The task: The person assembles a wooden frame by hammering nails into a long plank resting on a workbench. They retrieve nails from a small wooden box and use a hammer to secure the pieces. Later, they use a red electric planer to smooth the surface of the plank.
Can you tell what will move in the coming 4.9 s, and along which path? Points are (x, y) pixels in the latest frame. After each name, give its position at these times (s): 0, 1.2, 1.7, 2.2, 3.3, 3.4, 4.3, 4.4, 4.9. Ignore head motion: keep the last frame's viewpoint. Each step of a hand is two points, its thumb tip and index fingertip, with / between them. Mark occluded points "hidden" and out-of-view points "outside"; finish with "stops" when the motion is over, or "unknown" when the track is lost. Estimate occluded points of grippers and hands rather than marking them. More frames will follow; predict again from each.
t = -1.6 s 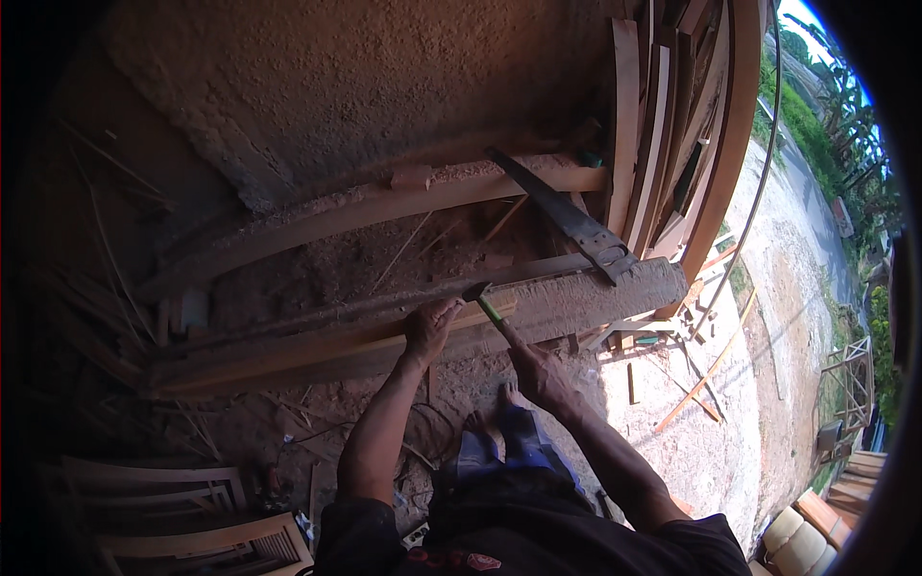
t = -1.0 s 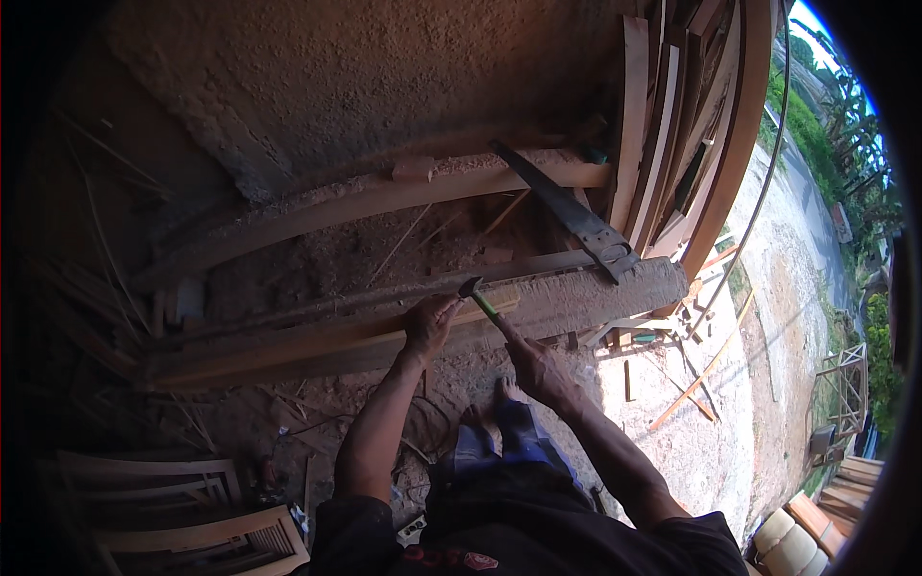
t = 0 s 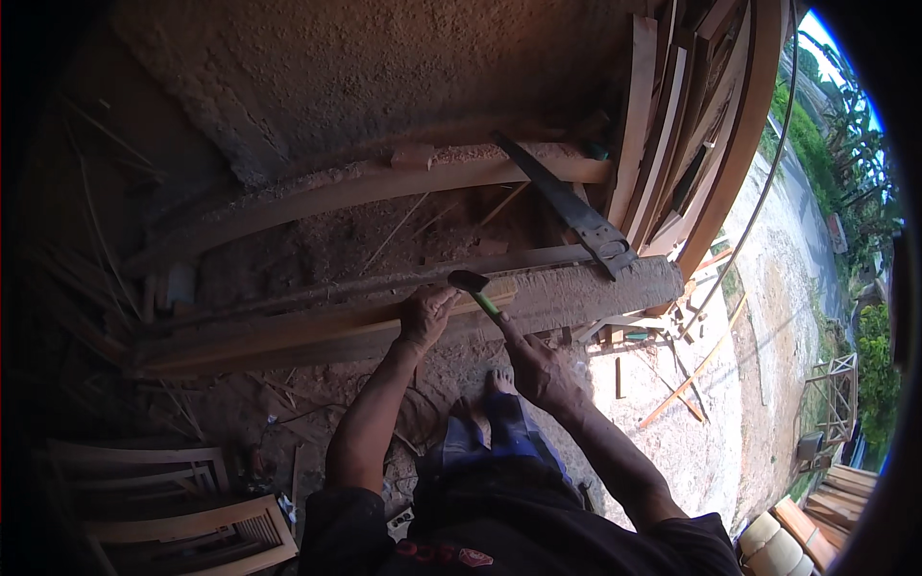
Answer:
hammer with green handle: (486, 302) (484, 305) (487, 302) (482, 307) (486, 301) (498, 308) (520, 293) stops
left hand: (456, 298)/(458, 289) (460, 301)/(459, 293) (462, 299)/(461, 294) (463, 304)/(462, 294) (464, 299)/(463, 291) (463, 299)/(463, 291) (450, 313)/(444, 290) (444, 313)/(439, 293) (447, 313)/(437, 296)
right hand: (517, 357)/(501, 311) (521, 354)/(504, 315) (517, 353)/(502, 311) (519, 354)/(502, 313) (517, 352)/(505, 312) (519, 355)/(506, 316) (538, 340)/(534, 303) stops

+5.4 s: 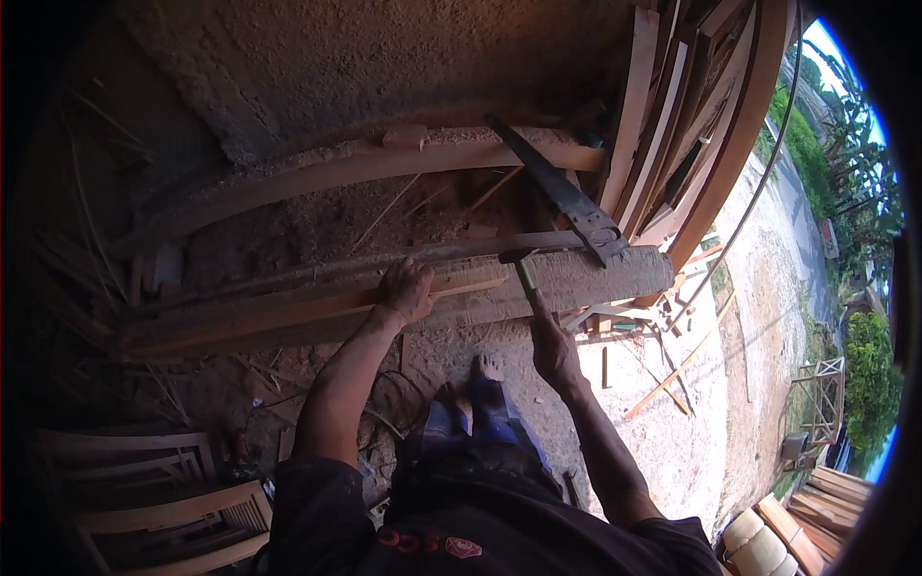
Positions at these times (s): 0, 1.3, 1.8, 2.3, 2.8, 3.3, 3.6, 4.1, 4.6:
hammer with green handle: (526, 279) (490, 270) (601, 279) (631, 364) (473, 289) (474, 264) (463, 246) (468, 282) (552, 272)
long wooden plank with strip: (320, 308) (300, 310) (300, 308) (300, 308) (300, 308) (294, 312) (286, 310) (330, 349) (327, 341)
left hand: (434, 295)/(425, 280) (433, 295)/(425, 280) (431, 296)/(422, 280) (438, 294)/(429, 279) (435, 295)/(429, 278) (434, 295)/(426, 279) (440, 295)/(428, 272) (286, 330)/(286, 341) (291, 311)/(273, 342)
right hand: (538, 331)/(540, 291) (516, 318)/(512, 278) (533, 323)/(538, 292) (537, 339)/(537, 331) (509, 330)/(493, 296) (512, 313)/(484, 281) (484, 289)/(476, 265) (508, 320)/(495, 304) (578, 314)/(572, 287)

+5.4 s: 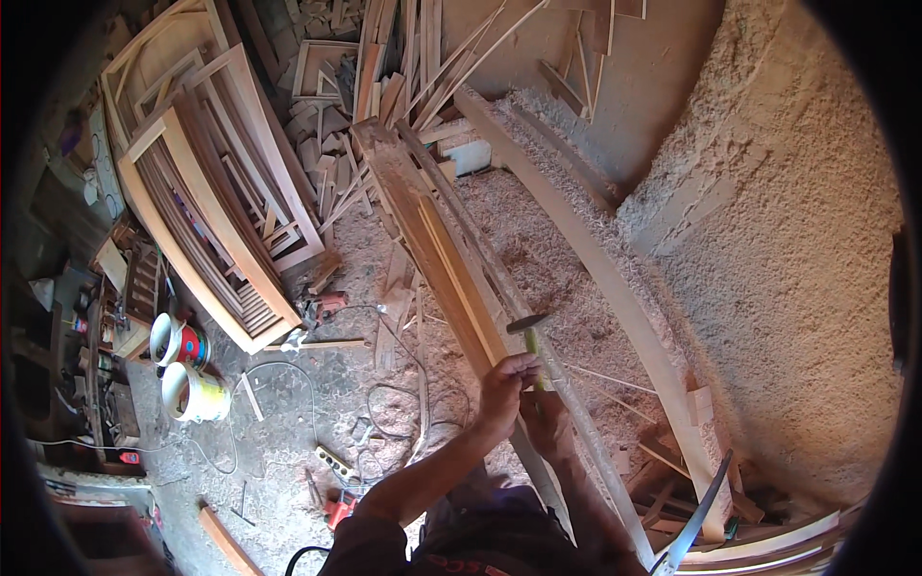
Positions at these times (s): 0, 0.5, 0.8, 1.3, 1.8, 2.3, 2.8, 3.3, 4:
hammer with green handle: (533, 350) (513, 322) (513, 323) (522, 329) (518, 330) (517, 331) (487, 248) (459, 225) (483, 245)
left hand: (524, 373)/(531, 356) (491, 367)/(492, 360) (441, 239)/(437, 239) (444, 231)/(442, 227) (443, 237)/(443, 232) (443, 238)/(443, 233) (444, 236)/(444, 232) (440, 240)/(445, 234) (449, 246)/(438, 229)
right hand: (520, 405)/(524, 397) (506, 368)/(510, 368) (509, 365)/(511, 355) (512, 371)/(512, 361) (511, 373)/(510, 363) (510, 375)/(511, 364) (499, 293)/(503, 256) (489, 276)/(478, 235) (495, 288)/(487, 257)

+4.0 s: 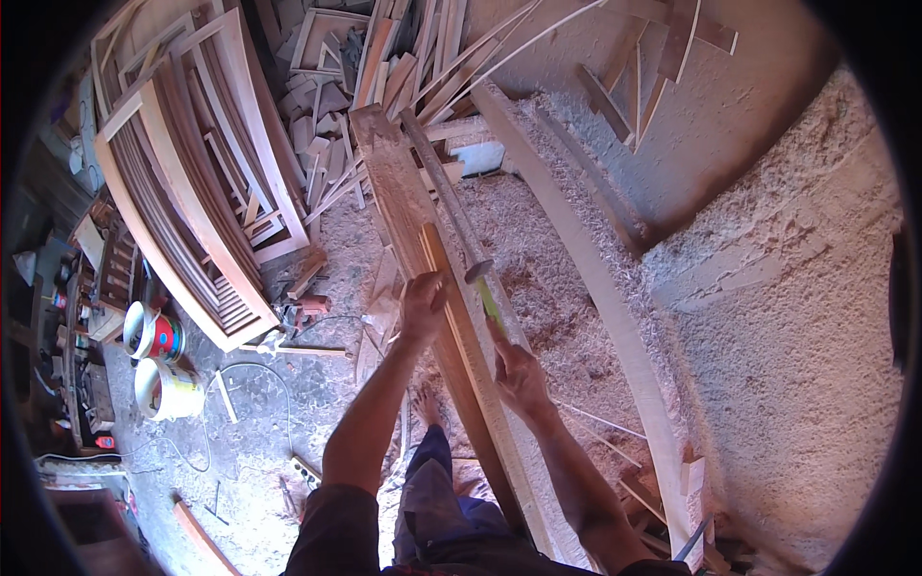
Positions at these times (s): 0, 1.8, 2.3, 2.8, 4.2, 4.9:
hammer with green handle: (488, 301) (467, 285) (458, 269) (466, 243) (494, 283) (529, 342)
left hand: (444, 289)/(432, 267) (463, 303)/(452, 293) (461, 302)/(451, 292) (460, 307)/(449, 296) (466, 311)/(458, 301) (470, 305)/(423, 302)
right hand: (497, 355)/(493, 319) (501, 339)/(492, 304) (496, 325)/(491, 284) (498, 328)/(501, 279) (505, 337)/(504, 306) (528, 400)/(531, 369)

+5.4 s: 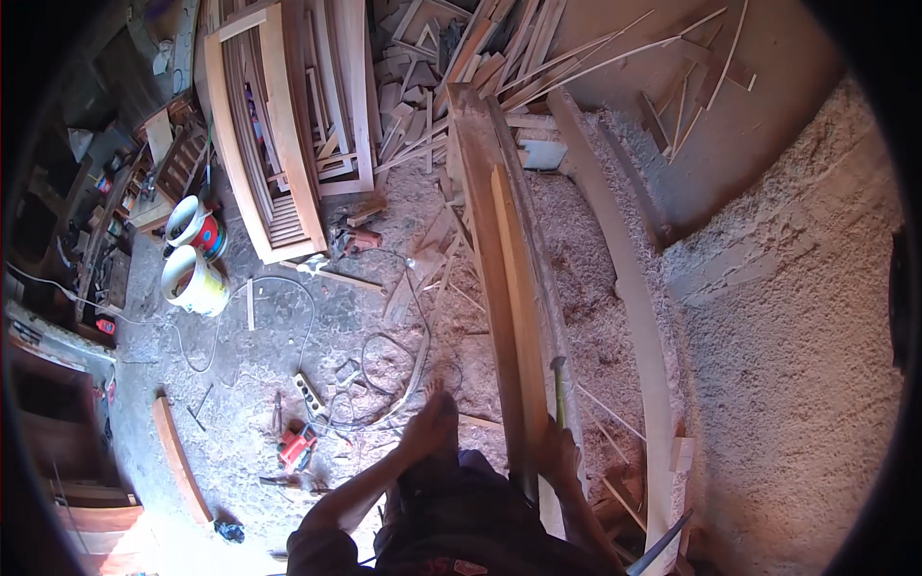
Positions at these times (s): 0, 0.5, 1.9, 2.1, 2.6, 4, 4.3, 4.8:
hammer with green handle: (559, 393) hidden (299, 463) (285, 459) hidden (160, 298) (135, 249) (78, 247)
left hand: (444, 419)/(432, 392) (349, 498)/(354, 498) (231, 543)/(249, 540) (209, 529)/(225, 529) (161, 496)/(174, 500) (87, 319)/(91, 320) (89, 283)/(92, 282) (80, 243)/(87, 243)
right hand: (527, 443)/(548, 415) (542, 376)/(565, 349) (312, 479)/(313, 470) (288, 478)/(293, 469) (257, 479)/(261, 476) (156, 304)/(162, 301) (134, 250)/(137, 249) (79, 237)/(78, 238)

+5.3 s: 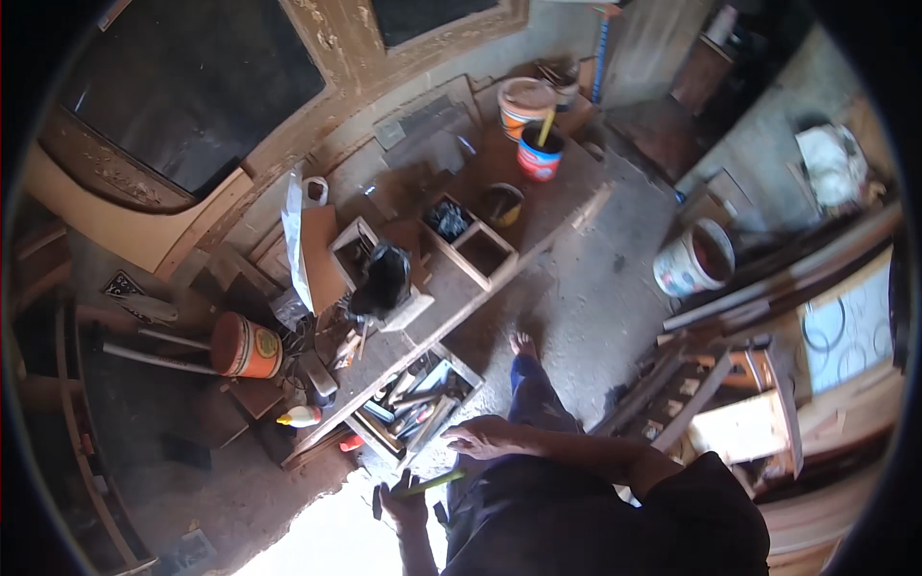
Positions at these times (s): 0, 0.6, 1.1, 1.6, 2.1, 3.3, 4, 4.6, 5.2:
hammer with green handle: (422, 487) (503, 477) (541, 470) (553, 478) (582, 425) (648, 387) (556, 502) outside outside
left hand: (379, 488)/(402, 475) (481, 478)/(479, 475) (510, 497)/(527, 474) (538, 513)/(542, 489) (568, 464)/(574, 434) (677, 445)/(666, 432) (565, 530)/(555, 509) outside outside
right hand: (466, 445)/(457, 439) (555, 325)/(556, 327) (521, 330)/(522, 331) (454, 274)/(441, 257) (480, 304)/(464, 290) (359, 329)/(355, 326) (351, 382)/(345, 383) outside outside

